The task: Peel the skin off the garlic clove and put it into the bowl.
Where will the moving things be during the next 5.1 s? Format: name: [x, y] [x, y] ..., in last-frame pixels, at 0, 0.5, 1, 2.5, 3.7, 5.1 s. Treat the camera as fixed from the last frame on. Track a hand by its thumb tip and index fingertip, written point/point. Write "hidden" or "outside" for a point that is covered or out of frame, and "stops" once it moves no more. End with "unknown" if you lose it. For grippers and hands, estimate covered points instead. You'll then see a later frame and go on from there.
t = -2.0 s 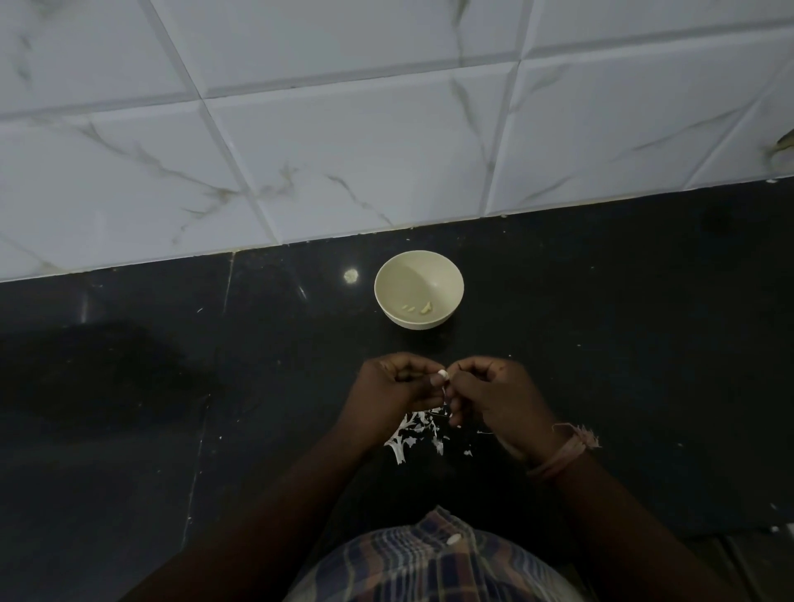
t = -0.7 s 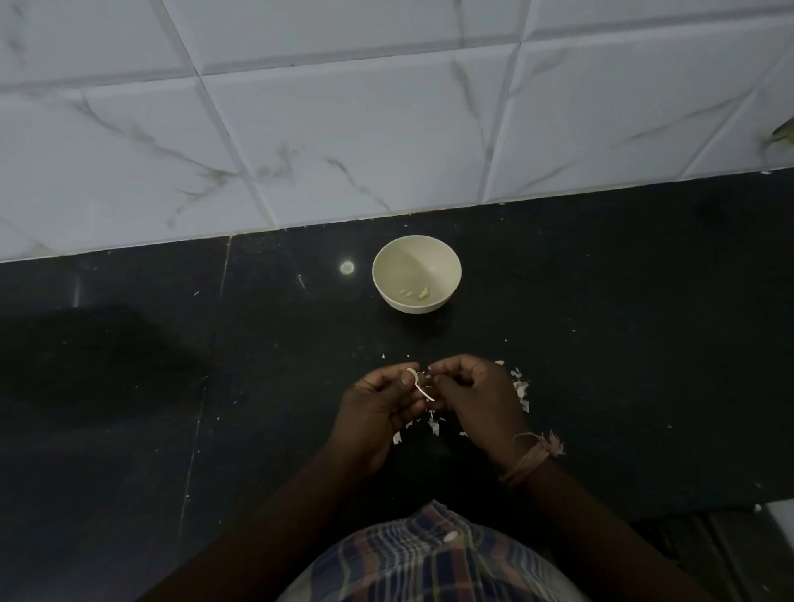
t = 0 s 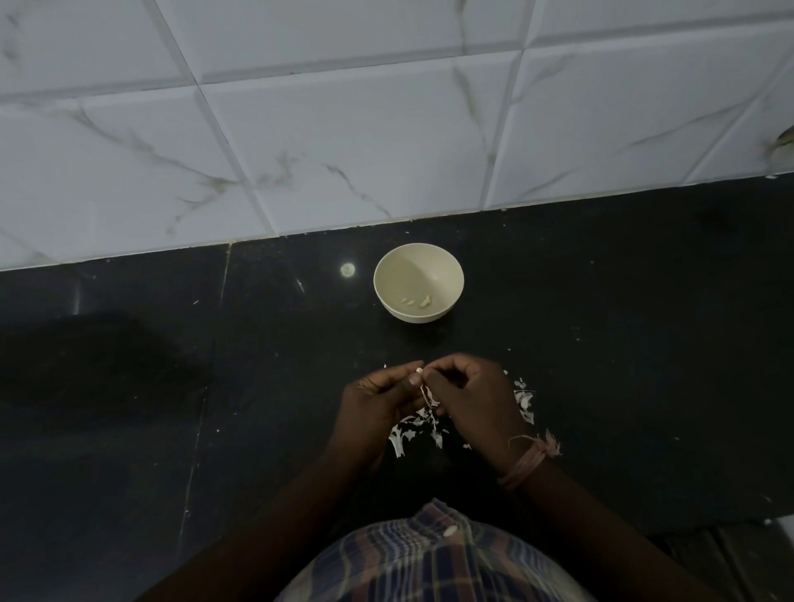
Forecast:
small garlic clove: [419, 372] [429, 376] [431, 372] [417, 369] [427, 378] [433, 387]
left hand: [418, 381]/[424, 370] [425, 381]/[434, 365] [427, 379]/[437, 360] [414, 376]/[419, 363] [420, 387]/[431, 378] [424, 395]/[431, 389]
right hand: [427, 371]/[424, 375] [434, 375]/[431, 380] [433, 370]/[432, 378] [432, 366]/[434, 363] [438, 382]/[428, 382] [437, 392]/[432, 395]

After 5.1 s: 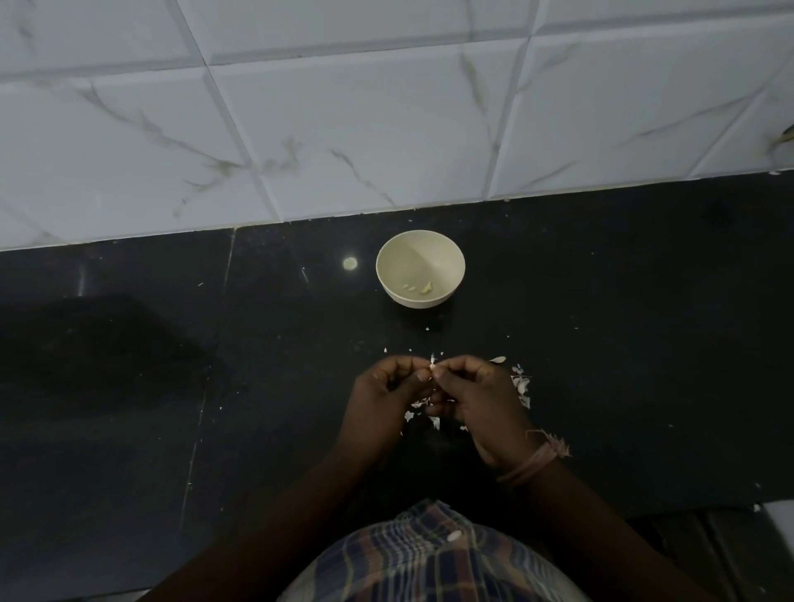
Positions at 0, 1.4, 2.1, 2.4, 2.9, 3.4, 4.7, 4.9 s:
small garlic clove: [432, 367] [483, 373] [463, 370] [449, 357] [439, 358] [439, 369] [430, 369] [429, 369]
left hand: [423, 375]/[430, 369] [479, 376]/[485, 369] [461, 378]/[464, 371] [441, 362]/[448, 353] [434, 363]/[434, 355] [435, 375]/[435, 365] [420, 374]/[426, 368] [421, 374]/[428, 370]
right hand: [436, 373]/[431, 375] [496, 374]/[492, 371] [470, 372]/[468, 369] [456, 359]/[451, 354] [446, 359]/[439, 361] [442, 369]/[440, 376] [445, 371]/[439, 370] [435, 370]/[432, 369]

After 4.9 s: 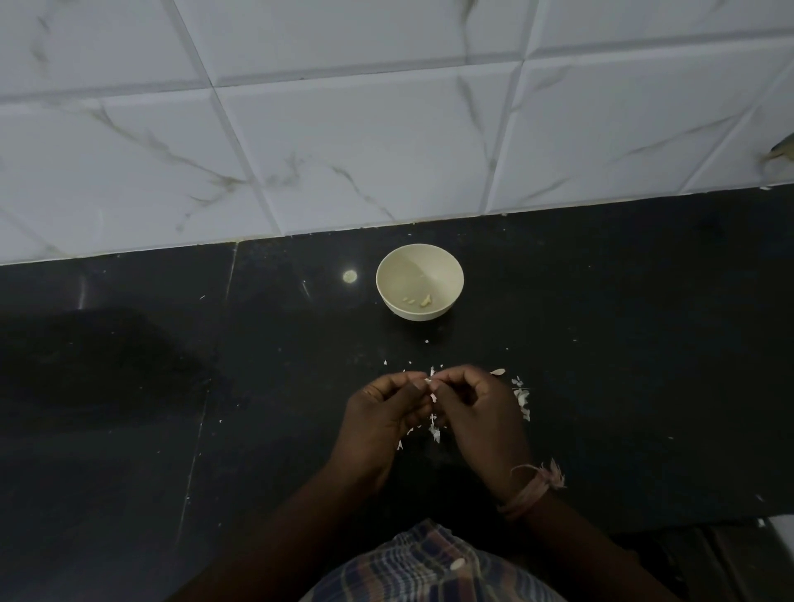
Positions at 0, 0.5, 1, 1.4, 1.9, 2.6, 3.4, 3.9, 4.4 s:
small garlic clove: [428, 381] [434, 382] [432, 376] [434, 373] [430, 372] [434, 367] [424, 358] [415, 366] [420, 374]
left hand: [420, 386]/[428, 382] [429, 389]/[437, 386] [426, 385]/[433, 377] [429, 384]/[432, 371] [426, 378]/[430, 369] [435, 376]/[440, 361] [423, 365]/[431, 358] [416, 369]/[422, 365] [418, 376]/[424, 371]
right hand: [434, 382]/[431, 381] [438, 386]/[436, 386] [441, 381]/[434, 379] [444, 374]/[440, 377] [435, 378]/[435, 375] [438, 370]/[439, 368] [449, 358]/[449, 358] [430, 374]/[440, 378] [424, 379]/[420, 377]

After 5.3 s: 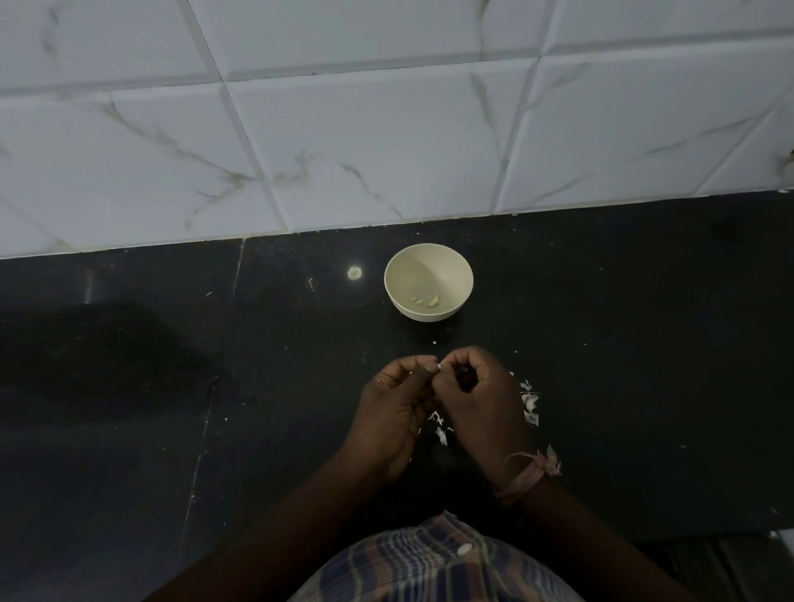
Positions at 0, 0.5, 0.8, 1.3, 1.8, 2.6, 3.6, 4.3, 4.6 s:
small garlic clove: [438, 366] [445, 361] [440, 361] [430, 359] [422, 363] [422, 362] [417, 360] [428, 358] [429, 360]
left hand: [434, 370]/[439, 364] [438, 362]/[453, 361] [432, 364]/[444, 364] [421, 364]/[436, 358] [423, 368]/[428, 364] [422, 364]/[426, 363] [412, 363]/[421, 359] [413, 364]/[428, 356] [419, 367]/[433, 359]
right hand: [436, 369]/[441, 372] [445, 367]/[448, 364] [439, 364]/[442, 363] [468, 346]/[456, 375] [458, 374]/[445, 386] [444, 373]/[434, 351] [446, 374]/[425, 351] [430, 365]/[431, 359] [434, 365]/[428, 363]

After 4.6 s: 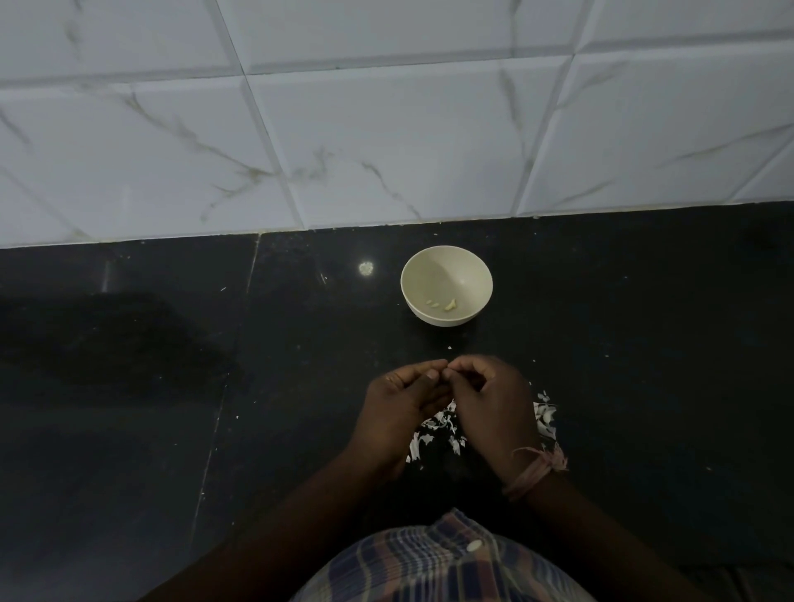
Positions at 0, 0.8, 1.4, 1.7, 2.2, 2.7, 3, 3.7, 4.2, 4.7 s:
small garlic clove: [445, 369] [452, 305] [454, 291] hidden hidden hidden hidden hidden hidden hidden
small garlic clove: hidden hidden hidden hidden [508, 391] [479, 389] [473, 390] [470, 398] [505, 403] [512, 413]
left hand: [435, 376]/[449, 368] [446, 313]/[450, 309] [436, 314]/[445, 306] [468, 369]/[482, 367] [471, 406]/[490, 404] [476, 397]/[480, 389] [473, 400]/[478, 393] [464, 404]/[474, 403] [499, 408]/[502, 404] [503, 420]/[510, 413]
right hand: [450, 374]/[445, 372] [449, 311]/[448, 312] [468, 296]/[450, 294] [522, 368]/[509, 365] [510, 390]/[509, 395] [485, 395]/[478, 392] [481, 394]/[476, 390] [480, 399]/[471, 400] [522, 405]/[517, 403] [524, 420]/[518, 411]

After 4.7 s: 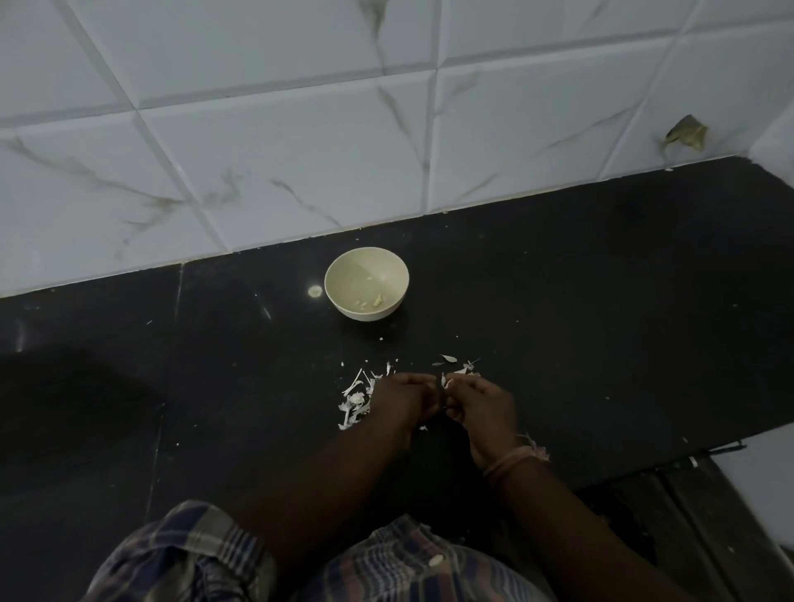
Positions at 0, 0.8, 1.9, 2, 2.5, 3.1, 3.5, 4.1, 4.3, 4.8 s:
small garlic clove: [439, 384] [397, 376] [390, 373] [389, 370] [385, 359] [369, 351] [375, 361] stops
left hand: [432, 391]/[438, 384] [396, 381]/[399, 374] [385, 376]/[393, 375] [383, 375]/[392, 373] [382, 364]/[387, 362] [375, 355]/[379, 350] [373, 366]/[380, 362] [375, 376]/[379, 377] [372, 374]/[377, 374] [372, 368]/[379, 371]
right hand: [449, 387]/[443, 380] [405, 377]/[400, 375] [393, 376]/[392, 378] [391, 374]/[392, 376] [392, 358]/[384, 365] [401, 357]/[396, 366] [401, 363]/[390, 365] [384, 371]/[380, 372] stops

